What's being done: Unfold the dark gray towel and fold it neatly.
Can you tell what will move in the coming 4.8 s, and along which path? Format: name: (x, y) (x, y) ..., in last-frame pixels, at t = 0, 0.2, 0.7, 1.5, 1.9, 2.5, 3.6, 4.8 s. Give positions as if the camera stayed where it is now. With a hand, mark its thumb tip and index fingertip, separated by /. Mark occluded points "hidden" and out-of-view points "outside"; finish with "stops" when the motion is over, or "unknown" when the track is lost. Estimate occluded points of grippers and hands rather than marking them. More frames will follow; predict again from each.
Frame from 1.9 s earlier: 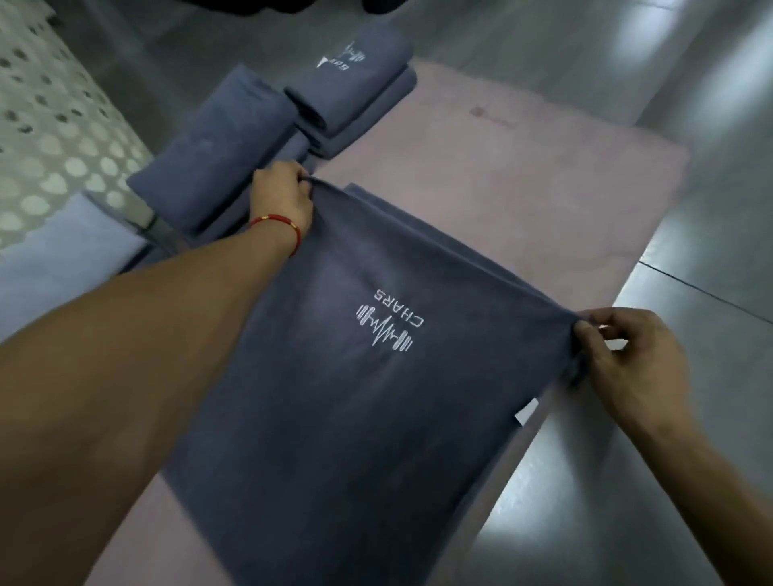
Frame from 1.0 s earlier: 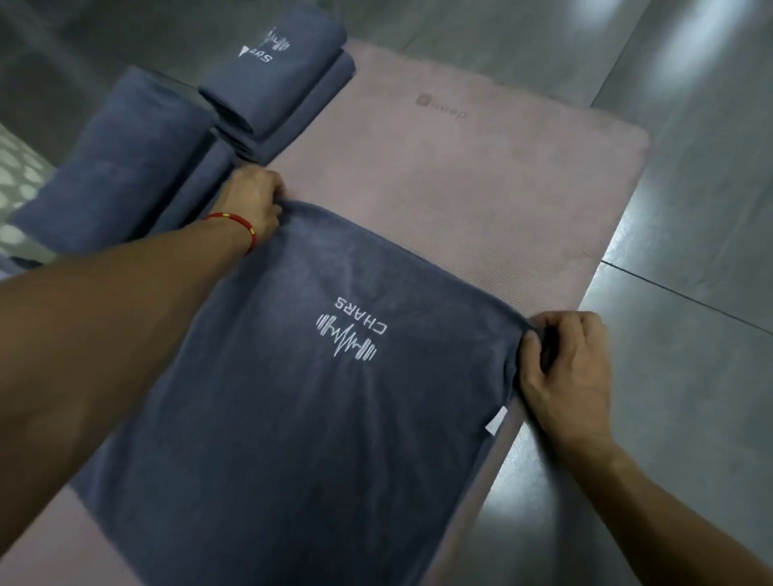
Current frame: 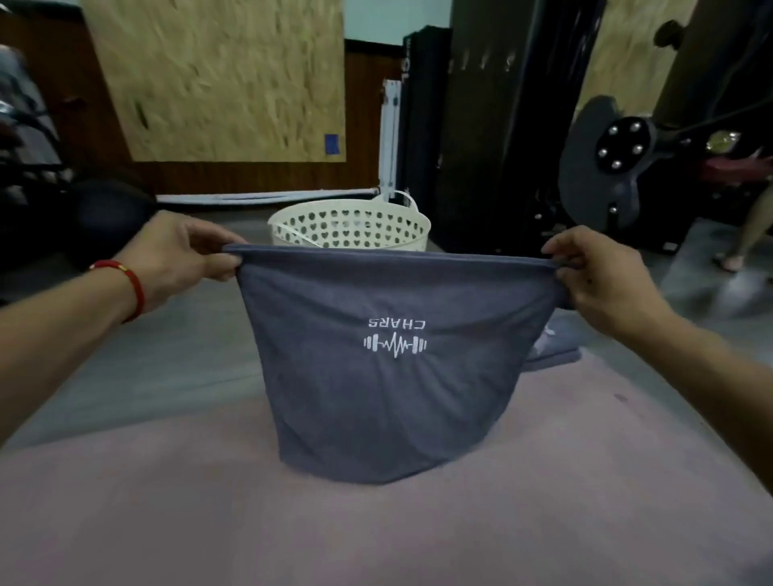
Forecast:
dark gray towel: (389, 356) (301, 355) (258, 394) (304, 512) (306, 545) outside outside outside
left hand: (236, 267)/(250, 253) (127, 289)/(139, 270) (75, 292)/(82, 287) outside outside outside (193, 468)/(186, 480) (253, 489)/(241, 462)
right hand: (567, 274)/(548, 254) (496, 259)/(477, 239) (412, 265)/(411, 261) (419, 553)/(424, 539) outside/(457, 579) outside/(447, 571) (378, 423)/(385, 429) (349, 483)/(358, 448)

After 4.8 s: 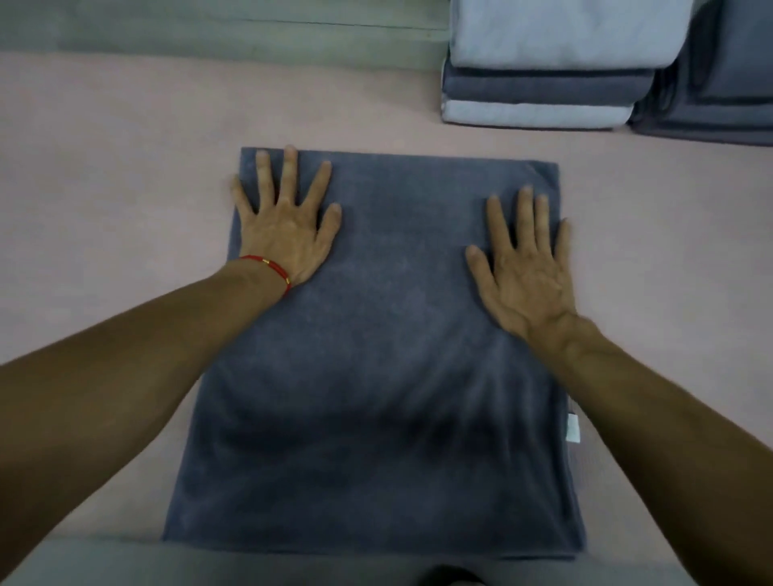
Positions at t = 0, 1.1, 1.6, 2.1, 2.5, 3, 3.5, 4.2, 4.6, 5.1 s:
dark gray towel: (389, 344) (379, 345) (381, 341) (386, 313) (383, 348) (382, 351) (392, 305) stops
left hand: (336, 207)/(323, 164) (356, 553)/(375, 513) (229, 487)/(221, 483) (212, 395)/(217, 378) (173, 381)/(164, 413) (181, 275)/(179, 283) (222, 206)/(227, 206) (353, 282)/(351, 232) (387, 301)/(387, 245) (421, 340)/(430, 286)
right hand: (474, 246)/(500, 201) (553, 566)/(536, 526) (579, 434)/(573, 441) (596, 329)/(580, 341) (582, 387)/(585, 409) (596, 299)/(583, 306) (556, 220)/(562, 232) (457, 272)/(473, 224) (549, 284)/(573, 286) (531, 275)/(549, 284)

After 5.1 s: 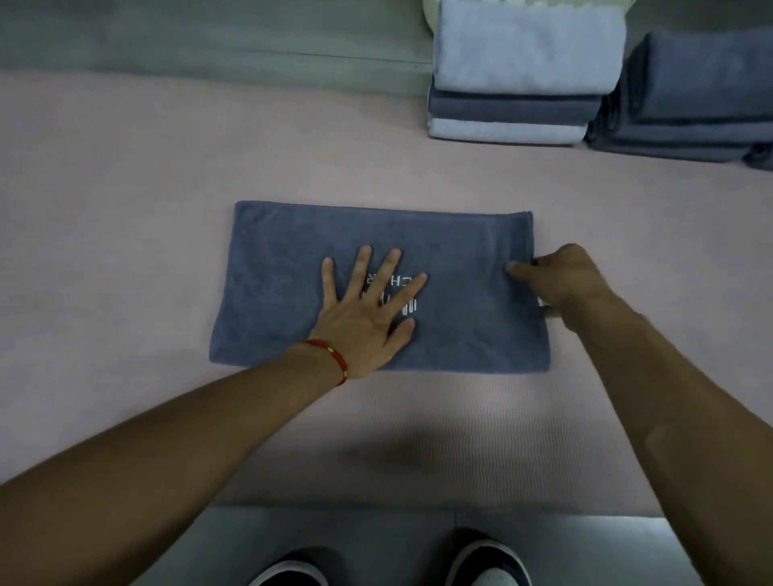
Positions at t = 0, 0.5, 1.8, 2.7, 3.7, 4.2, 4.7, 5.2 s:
dark gray towel: (386, 288) (338, 295) (313, 285) (384, 325) (374, 321) (369, 320) (374, 327) (348, 159)
left hand: (413, 318)/(420, 272) (327, 212)/(350, 225) (299, 279)/(281, 230) (347, 420)/(358, 352) (294, 302)/(284, 310) (312, 303)/(292, 313) (311, 314)/(296, 304) (278, 129)/(279, 141)
right hand: (507, 262)/(524, 272) (327, 245)/(325, 237) (346, 222)/(362, 206) (465, 341)/(484, 300) (443, 293)/(460, 275) (404, 307)/(394, 275) (417, 305)/(435, 310) (420, 134)/(441, 127)

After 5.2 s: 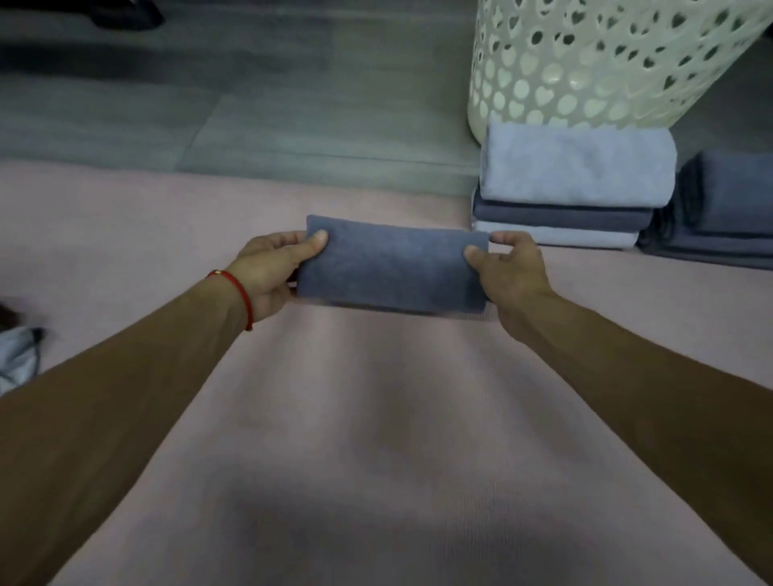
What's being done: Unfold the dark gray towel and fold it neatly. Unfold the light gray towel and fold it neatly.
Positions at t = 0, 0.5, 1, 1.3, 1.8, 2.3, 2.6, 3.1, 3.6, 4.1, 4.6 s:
dark gray towel: (394, 267) (367, 195) (359, 199) (372, 205) stops
light gray towel: (17, 358) (17, 358) (17, 358) (17, 358) (17, 358) outside (19, 371) (162, 385) (224, 394) (153, 392) (166, 394)
left hand: (330, 237)/(329, 243) (315, 178)/(304, 182) (328, 183)/(321, 161) (345, 201)/(340, 174) (184, 361)/(177, 326) outside (147, 429)/(158, 388) (227, 438)/(230, 381) (195, 342)/(198, 330) (242, 373)/(253, 366) outside
right hand: (465, 243)/(486, 234) (432, 169)/(450, 150) (365, 215)/(376, 179) (368, 214)/(379, 178) (296, 346)/(298, 292) (58, 410)/(42, 374) (125, 354)/(152, 306) (346, 402)/(361, 360) (411, 323)/(395, 331) (321, 387)/(340, 308) (172, 465)/(178, 401)

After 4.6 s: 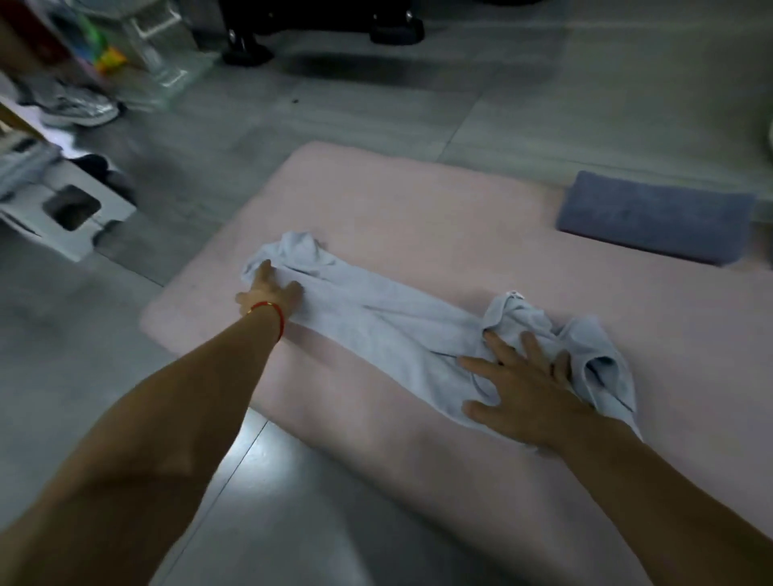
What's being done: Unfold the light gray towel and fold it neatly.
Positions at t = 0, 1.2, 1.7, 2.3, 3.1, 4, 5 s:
light gray towel: (423, 344) (528, 364) outside outside outside outside outside
left hand: (297, 286)/(272, 269) (479, 263)/(467, 267) outside outside outside outside outside
right hand: (460, 402)/(457, 352) (648, 394)/(649, 391) unknown

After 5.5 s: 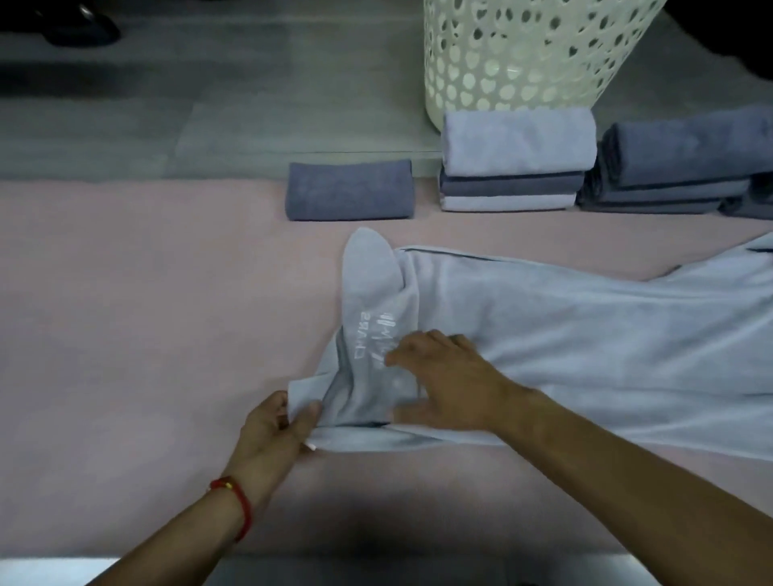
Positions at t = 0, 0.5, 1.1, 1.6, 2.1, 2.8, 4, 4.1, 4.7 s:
light gray towel: (543, 338) (496, 346) (454, 383) (399, 342) (356, 365) (430, 347) (610, 374) (612, 365) (609, 374)
left hand: (319, 404)/(320, 401) (274, 474)/(264, 477) (262, 475)/(279, 466) (202, 480)/(217, 481) (97, 468)/(98, 462) (408, 441)/(409, 382) (668, 225)/(661, 214) (664, 215)/(659, 208) (723, 298)/(731, 268)
right hand: (388, 409)/(389, 358) (383, 398)/(391, 403) (339, 256)/(327, 253) (257, 211)/(252, 212) (193, 287)/(174, 259) (521, 384)/(520, 341) outside outside outside

